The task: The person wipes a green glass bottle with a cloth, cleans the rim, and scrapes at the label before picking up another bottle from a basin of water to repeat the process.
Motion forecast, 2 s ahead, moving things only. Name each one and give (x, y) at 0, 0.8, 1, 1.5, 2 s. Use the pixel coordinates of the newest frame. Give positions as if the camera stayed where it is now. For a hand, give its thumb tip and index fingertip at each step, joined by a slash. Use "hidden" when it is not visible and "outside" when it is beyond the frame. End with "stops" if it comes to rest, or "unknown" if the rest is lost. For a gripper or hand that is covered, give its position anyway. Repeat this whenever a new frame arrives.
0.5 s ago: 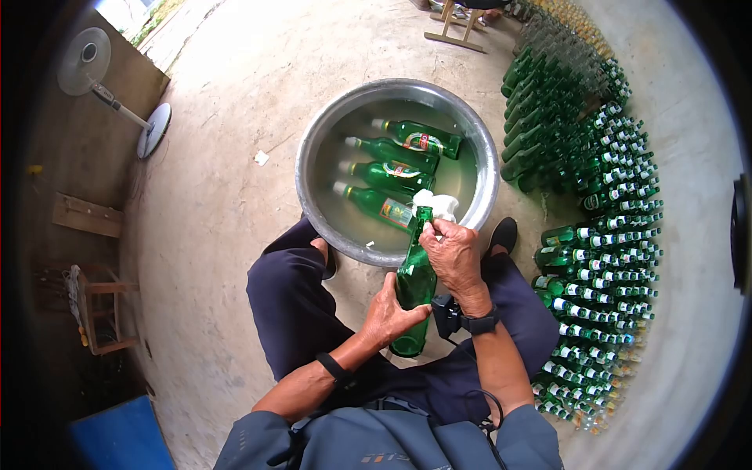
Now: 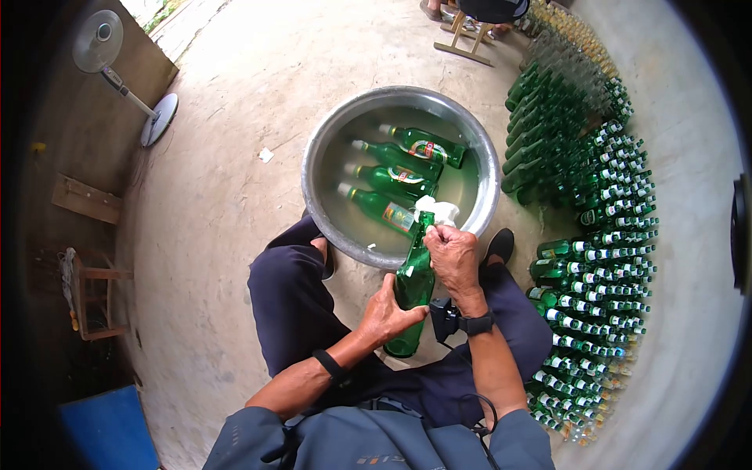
right hand: (428, 228)/(432, 238) (438, 228)/(440, 222) (438, 229)/(439, 222) (427, 242)/(427, 238) (425, 249)/(425, 245)

